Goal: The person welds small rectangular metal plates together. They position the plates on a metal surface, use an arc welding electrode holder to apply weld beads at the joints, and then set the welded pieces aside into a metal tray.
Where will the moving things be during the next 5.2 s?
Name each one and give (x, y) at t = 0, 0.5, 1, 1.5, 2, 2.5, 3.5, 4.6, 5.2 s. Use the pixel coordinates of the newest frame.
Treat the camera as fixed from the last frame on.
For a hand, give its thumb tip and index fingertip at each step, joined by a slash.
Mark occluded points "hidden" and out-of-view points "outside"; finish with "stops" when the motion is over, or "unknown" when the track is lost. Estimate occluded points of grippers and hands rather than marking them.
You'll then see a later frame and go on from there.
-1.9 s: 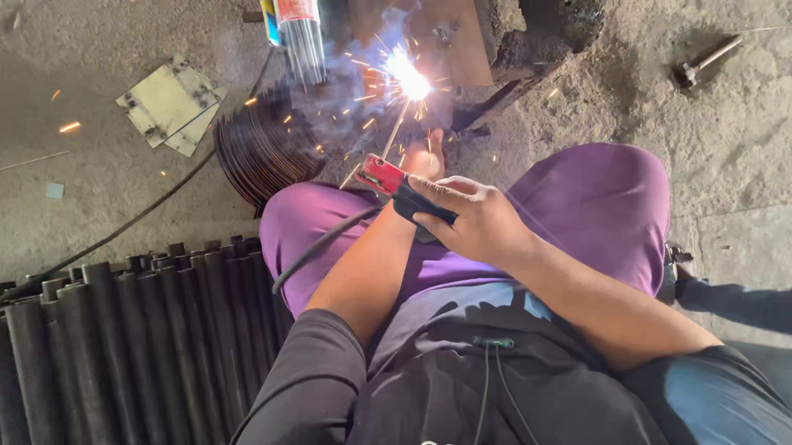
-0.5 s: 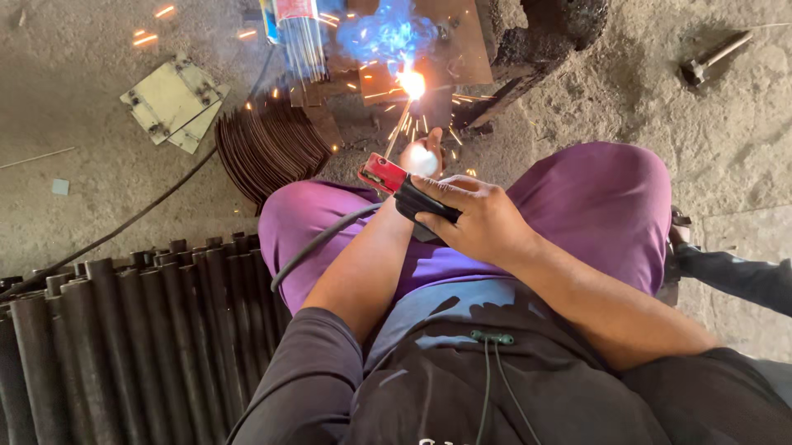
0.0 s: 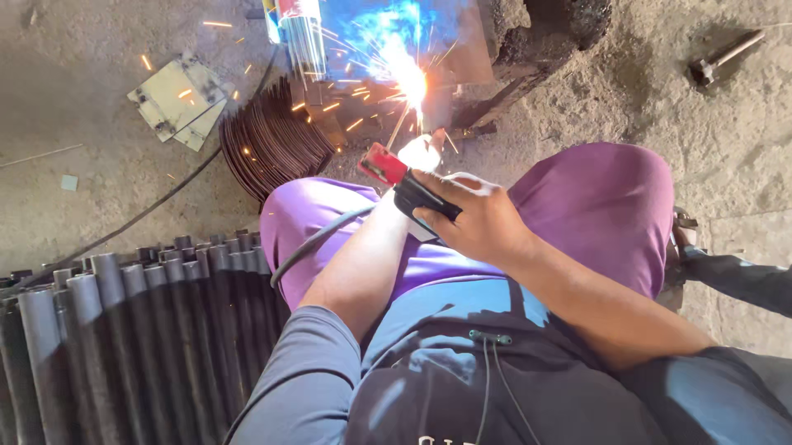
red and black electrode holder: (403, 183) (578, 125) (550, 122) (543, 124) (543, 122) (547, 123) (552, 118) (539, 122) (539, 121)
rusty plate with welded tab: (427, 44) (410, 21) (398, 19) (395, 23) (397, 28) (391, 29) (396, 35) stops
left hand: (443, 129)/(440, 149) (440, 131)/(419, 140) (425, 127)/(402, 136) (422, 128)/(396, 137) (422, 131)/(401, 146) (421, 130)/(388, 136) (424, 130)/(396, 146) (424, 129)/(403, 135) (422, 130)/(391, 137)
right hand: (420, 212)/(419, 169) (566, 127)/(569, 117) (523, 151)/(546, 114) (518, 152)/(539, 115) (518, 153)/(534, 120) (521, 156)/(534, 131) (524, 150)/(543, 114) (511, 152)/(529, 114) (510, 155)/(534, 116)

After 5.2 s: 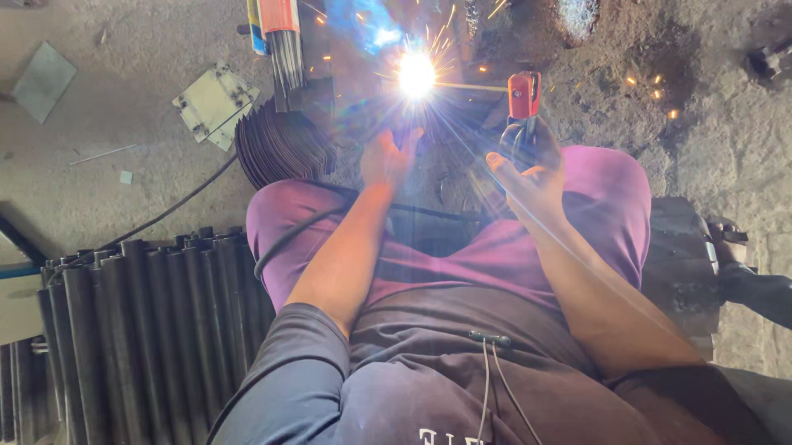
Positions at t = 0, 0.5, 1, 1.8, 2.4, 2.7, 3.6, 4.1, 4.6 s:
red and black electrode holder: (522, 124) (518, 124) (519, 128) (354, 164) (361, 114) stops
rusty plate with welded tab: (394, 42) (394, 42) (391, 45) (391, 34) (385, 40) (393, 40) (389, 46) (385, 45) (378, 48)
left hand: (420, 132)/(394, 139) (420, 132)/(395, 146) (421, 130)/(398, 141) (432, 133)/(444, 124) (475, 160)/(468, 130) (477, 165)/(469, 134) (468, 166)/(460, 138) (468, 160)/(461, 132) (464, 166)/(455, 136)
right hand: (492, 159)/(517, 118) (489, 162)/(510, 123) (495, 163)/(513, 131) (388, 188)/(375, 157) (386, 148)/(379, 110) stops

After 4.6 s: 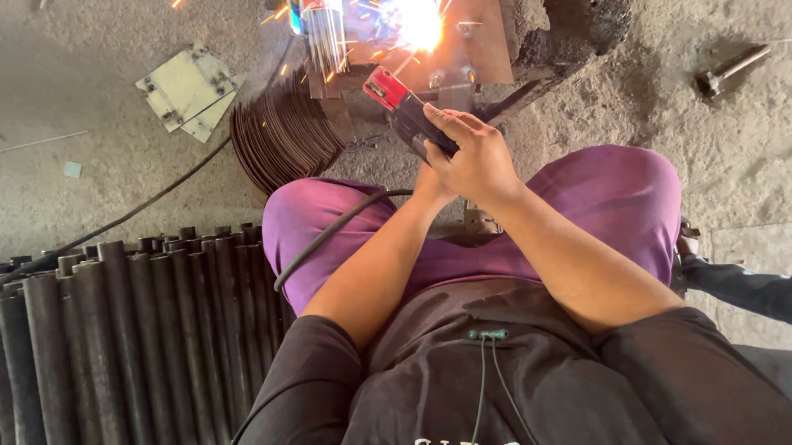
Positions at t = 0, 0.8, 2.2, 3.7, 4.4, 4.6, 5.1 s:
red and black electrode holder: (405, 108) (402, 128) (412, 130) (508, 81) (531, 92) stops
rusty plate with welded tab: (445, 37) (442, 41) (448, 43) (433, 48) stops
left hand: (479, 164)/(469, 135) (467, 160)/(463, 148) (461, 142)/(467, 135) (465, 162)/(443, 130) (446, 165)/(420, 125) stops
right hand: (429, 145)/(427, 106) (430, 161)/(428, 126) (436, 164)/(434, 128) (510, 122)/(535, 83) (502, 133)/(542, 87) (499, 134)/(536, 87) (497, 136)/(527, 91)

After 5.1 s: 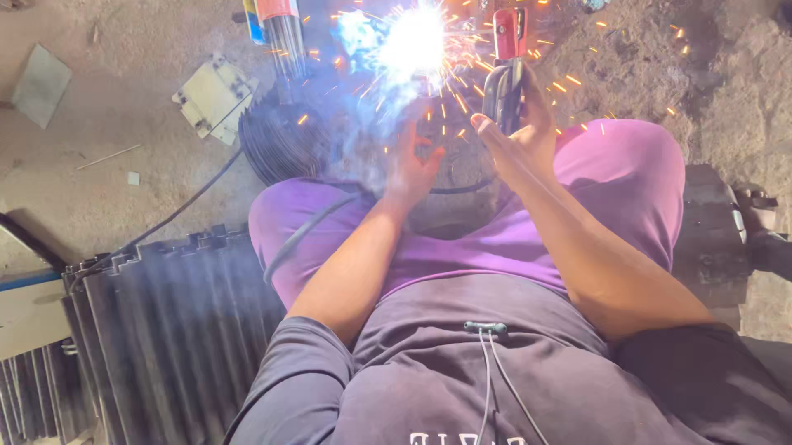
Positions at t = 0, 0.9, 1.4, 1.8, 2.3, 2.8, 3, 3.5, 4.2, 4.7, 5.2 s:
red and black electrode holder: (507, 67) (510, 71) (508, 78) (509, 79) (499, 81) (503, 73) (542, 54) (563, 49) (495, 18) (492, 27) (486, 35)
left hand: (441, 152)/(413, 115) (444, 152)/(416, 115) (444, 152)/(416, 112) (443, 149)/(414, 115) (441, 148)/(415, 115) (411, 118)/(428, 116) (399, 108)/(431, 109) (352, 108)/(380, 120) (320, 87)/(330, 93) (421, 148)/(423, 149) (444, 160)/(438, 154)
right hand: (480, 120)/(511, 66) (482, 124)/(507, 73) (478, 126)/(503, 79) (479, 127)/(499, 83) (473, 134)/(497, 84) (481, 125)/(508, 70) (508, 97)/(530, 60) (535, 85)/(545, 67) (477, 79)/(511, 11) (474, 82)/(504, 22) (471, 95)/(501, 27)

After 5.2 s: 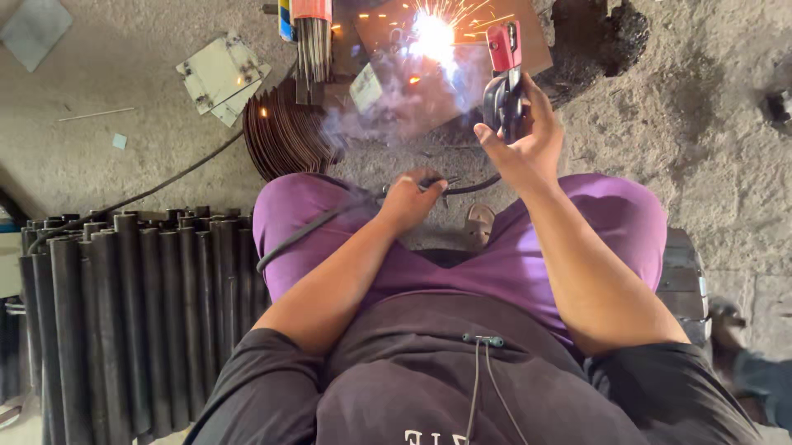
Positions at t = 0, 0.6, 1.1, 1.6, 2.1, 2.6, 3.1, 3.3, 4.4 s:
red and black electrode holder: (505, 78) (508, 74) (506, 76) (505, 77) (503, 79) (510, 77) (686, 199) (629, 227) (581, 214)
rusty plate with welded tab: (439, 62) (439, 62) (439, 62) (439, 62) (439, 62) (441, 54) (442, 48) (414, 41) (505, 47)
left hand: (443, 184)/(437, 177) (442, 183)/(435, 170) (441, 184)/(438, 174) (441, 183)/(433, 172) (442, 183)/(437, 177) (423, 160)/(417, 152) (341, 94)/(356, 105) (324, 74)/(332, 76) outside
right hand: (481, 130)/(521, 73) (486, 125)/(517, 75) (480, 126)/(515, 72) (483, 127)/(514, 73) (480, 129)/(510, 79) (489, 118)/(531, 70) (708, 197)/(679, 182) (655, 239)/(638, 239) (683, 208)/(622, 190)

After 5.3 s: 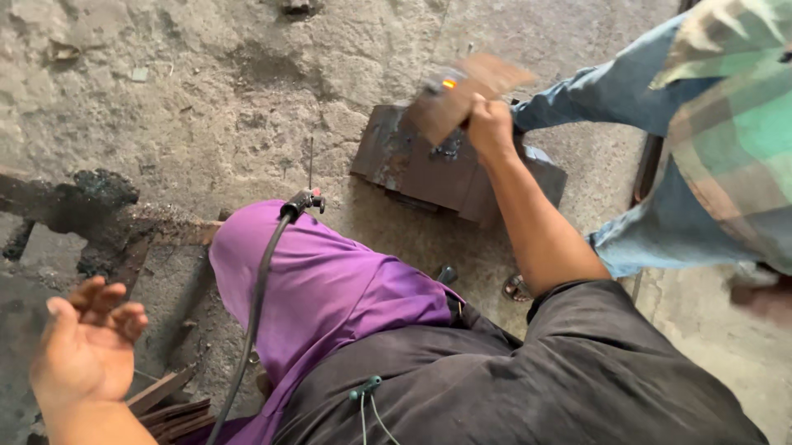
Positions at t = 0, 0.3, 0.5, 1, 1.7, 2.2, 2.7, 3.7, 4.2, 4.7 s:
rusty plate with welded tab: (464, 93) (487, 126) (476, 145) (460, 167) hidden hidden hidden hidden hidden hidden
left hand: (48, 308)/(96, 298) (52, 403)/(86, 390) (62, 414)/(91, 401) (56, 430)/(82, 418) outside outside (250, 440)/outside outside outside outside
right hand: (477, 90)/(463, 108) (509, 123)/(493, 132) (485, 155)/(472, 156) (420, 173)/(419, 178) (364, 109)/(355, 107) (358, 110)/(351, 101) (356, 91)/(351, 86) (362, 121)/(359, 116) (318, 175)/(312, 168) (284, 196)/(279, 188)

